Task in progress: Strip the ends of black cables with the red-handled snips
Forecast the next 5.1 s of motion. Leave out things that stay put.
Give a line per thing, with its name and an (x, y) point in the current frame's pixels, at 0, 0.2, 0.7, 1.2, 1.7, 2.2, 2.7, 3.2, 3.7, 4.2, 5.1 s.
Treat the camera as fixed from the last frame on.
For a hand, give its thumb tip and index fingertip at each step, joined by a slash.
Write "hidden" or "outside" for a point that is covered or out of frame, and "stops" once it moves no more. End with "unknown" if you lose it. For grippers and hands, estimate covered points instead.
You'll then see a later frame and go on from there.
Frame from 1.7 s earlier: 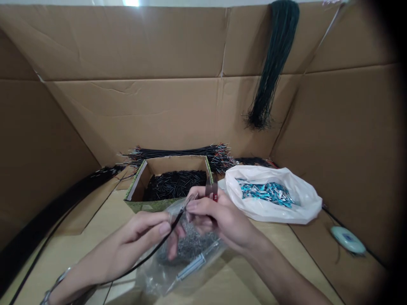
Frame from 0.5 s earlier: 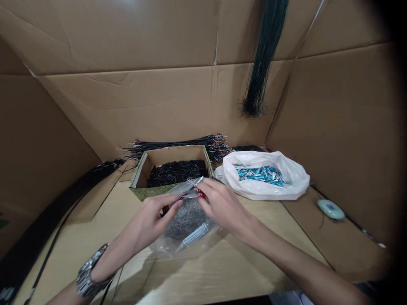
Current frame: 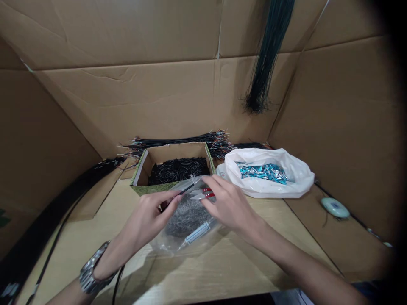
black cable: (178, 195) (180, 196) (177, 197) (179, 203) (183, 205) (183, 205) (185, 205) (180, 202) (189, 206) (179, 200) (183, 196)
red-handled snips: (207, 193) (206, 193) (217, 202) (215, 202) (214, 198) (208, 197) (208, 194) (219, 198) (212, 198) stops
left hand: (182, 200)/(186, 198) (184, 201)/(188, 199) (180, 202)/(180, 207) (184, 208)/(184, 213) (187, 211)/(186, 219) (186, 211)/(185, 219) (188, 210)/(179, 226) (181, 208)/(179, 218) (191, 213)/(185, 226) (179, 202)/(182, 213) (186, 202)/(185, 210)
right hand: (204, 195)/(198, 186) (205, 193)/(192, 187) (213, 203)/(210, 210) (209, 208)/(217, 217) (206, 202)/(214, 213) (201, 201)/(208, 212) (200, 201)/(210, 211) (214, 201)/(221, 210) (206, 201)/(214, 210) (210, 201)/(214, 210) (211, 202)/(216, 212)

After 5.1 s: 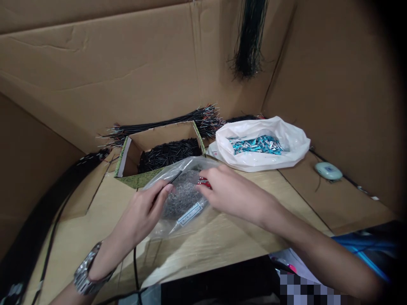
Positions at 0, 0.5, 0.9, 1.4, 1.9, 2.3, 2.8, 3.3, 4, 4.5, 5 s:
black cable: (169, 182) (177, 186) (177, 190) (175, 188) (173, 190) (179, 192) (176, 188) (178, 191) (180, 190) (170, 189) (178, 192)
red-handled snips: (203, 181) (204, 179) (197, 182) (200, 181) (188, 181) (190, 184) (200, 182) hidden hidden (199, 184) (196, 186)
left hand: (172, 188)/(173, 196) (176, 192)/(178, 203) (178, 191)/(178, 209) (176, 190)/(179, 203) (175, 190)/(174, 204) (178, 195)/(176, 209) (176, 191)/(175, 206) (178, 192)/(175, 208) (181, 193)/(176, 209) (168, 190)/(163, 211) (179, 196)/(176, 213)
right hand: (200, 185)/(206, 193) (198, 181)/(206, 193) (199, 188)/(200, 196) (195, 183)/(202, 192) (191, 186)/(195, 192) (193, 189)/(194, 197) (197, 185)/(202, 192) (193, 191)/(192, 198) (194, 190)/(193, 198) (193, 188)/(196, 192) (195, 189)/(200, 198)

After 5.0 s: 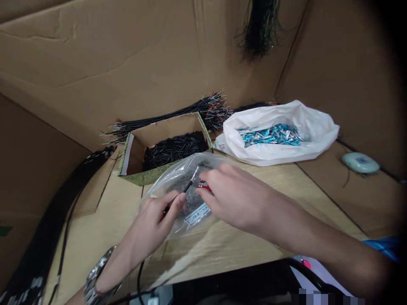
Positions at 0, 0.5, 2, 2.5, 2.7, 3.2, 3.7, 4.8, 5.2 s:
black cable: (184, 191) (171, 181) (170, 176) (157, 180) (154, 180) (145, 178) (172, 178) (191, 178) (178, 167)
red-handled snips: (203, 184) hidden (219, 156) (201, 163) (203, 164) (197, 168) (233, 180) (211, 180) (224, 155)
left hand: (185, 196)/(183, 214) (172, 182)/(171, 203) (174, 181)/(186, 185) (162, 187)/(174, 188) (162, 182)/(171, 192) (157, 184)/(153, 162) (180, 178)/(186, 182) (193, 184)/(192, 191) (178, 173)/(180, 193)
right hand: (203, 188)/(208, 197) (207, 190)/(206, 201) (185, 161)/(196, 170) (152, 171)/(163, 182) (162, 169)/(163, 165) (167, 170)/(163, 173) (216, 186)/(213, 174) (206, 183)/(209, 193) (211, 161)/(211, 159)

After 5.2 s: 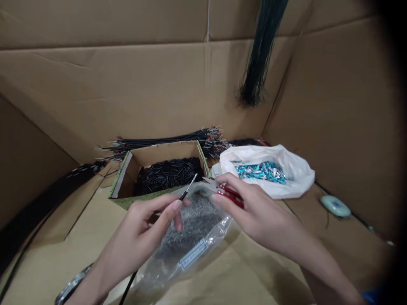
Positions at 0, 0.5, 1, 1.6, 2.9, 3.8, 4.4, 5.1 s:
black cable: (181, 198) (167, 205) (170, 209) (174, 221) (172, 223) (176, 226) (182, 233) (156, 197)
red-handled snips: (226, 192) (209, 185) (215, 185) (216, 219) (208, 220) (205, 219) (210, 212) (213, 184)
left hand: (181, 206)/(179, 227) (168, 211)/(177, 214) (167, 210)/(175, 220) (177, 222)/(171, 244) (175, 223)/(173, 241) (179, 230)/(176, 247) (176, 238)/(178, 253) (153, 202)/(164, 215)
right hand: (214, 197)/(213, 194) (181, 186)/(197, 201) (197, 191)/(188, 177) (211, 221)/(195, 209) (204, 219)/(191, 208) (201, 219)/(193, 211) (205, 224)/(201, 231) (192, 188)/(178, 163)

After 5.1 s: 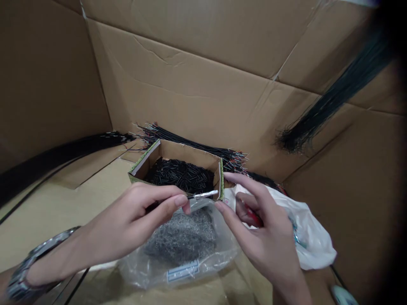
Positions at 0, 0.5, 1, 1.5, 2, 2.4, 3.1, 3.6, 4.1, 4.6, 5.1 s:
black cable: (187, 197) (192, 228) (197, 238) (204, 232) (198, 215) (185, 215) (186, 202) (195, 214) (189, 217) (195, 215) (192, 207)
red-handled snips: (249, 215) (236, 238) (226, 215) (289, 200) (280, 214) (238, 220) (201, 240) (247, 209) (244, 208) (243, 218) (235, 211)
left hand: (185, 202)/(186, 218) (194, 230)/(185, 249) (188, 235)/(197, 234) (199, 235)/(209, 239) (194, 220)/(207, 217) (183, 219)/(195, 224) (183, 210)/(187, 222) (190, 223)/(200, 219) (191, 226)/(197, 214) (192, 218)/(194, 244) (190, 216)/(198, 220)
right hand: (221, 206)/(221, 177) (224, 231)/(210, 228) (200, 227)/(210, 235) (273, 195)/(272, 201) (257, 197)/(250, 208) (203, 204)/(202, 219) (197, 225)/(183, 227) (218, 198)/(231, 228) (216, 200)/(222, 227) (216, 207)/(220, 230) (208, 201)/(204, 202)

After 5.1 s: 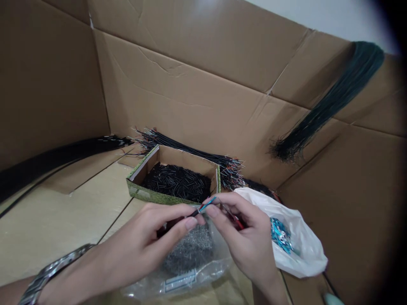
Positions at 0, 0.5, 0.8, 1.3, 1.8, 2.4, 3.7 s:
black cable: (193, 214) (189, 212) (188, 209) (188, 210) (190, 206) stops
red-handled snips: (234, 219) (230, 217) (226, 215) (230, 218) (227, 214) (231, 222) (268, 227)
left hand: (190, 223)/(198, 227) (189, 219)/(201, 216) (191, 218)/(200, 215) (188, 217)/(201, 210) (189, 216)/(194, 229) (189, 216)/(199, 221) (189, 216)/(194, 230)
right hand: (208, 209)/(205, 210) (204, 206)/(199, 208) (203, 206)/(196, 203) (203, 207)/(203, 215) (202, 211)/(202, 202) (211, 218)/(203, 213) (236, 221)/(239, 201)

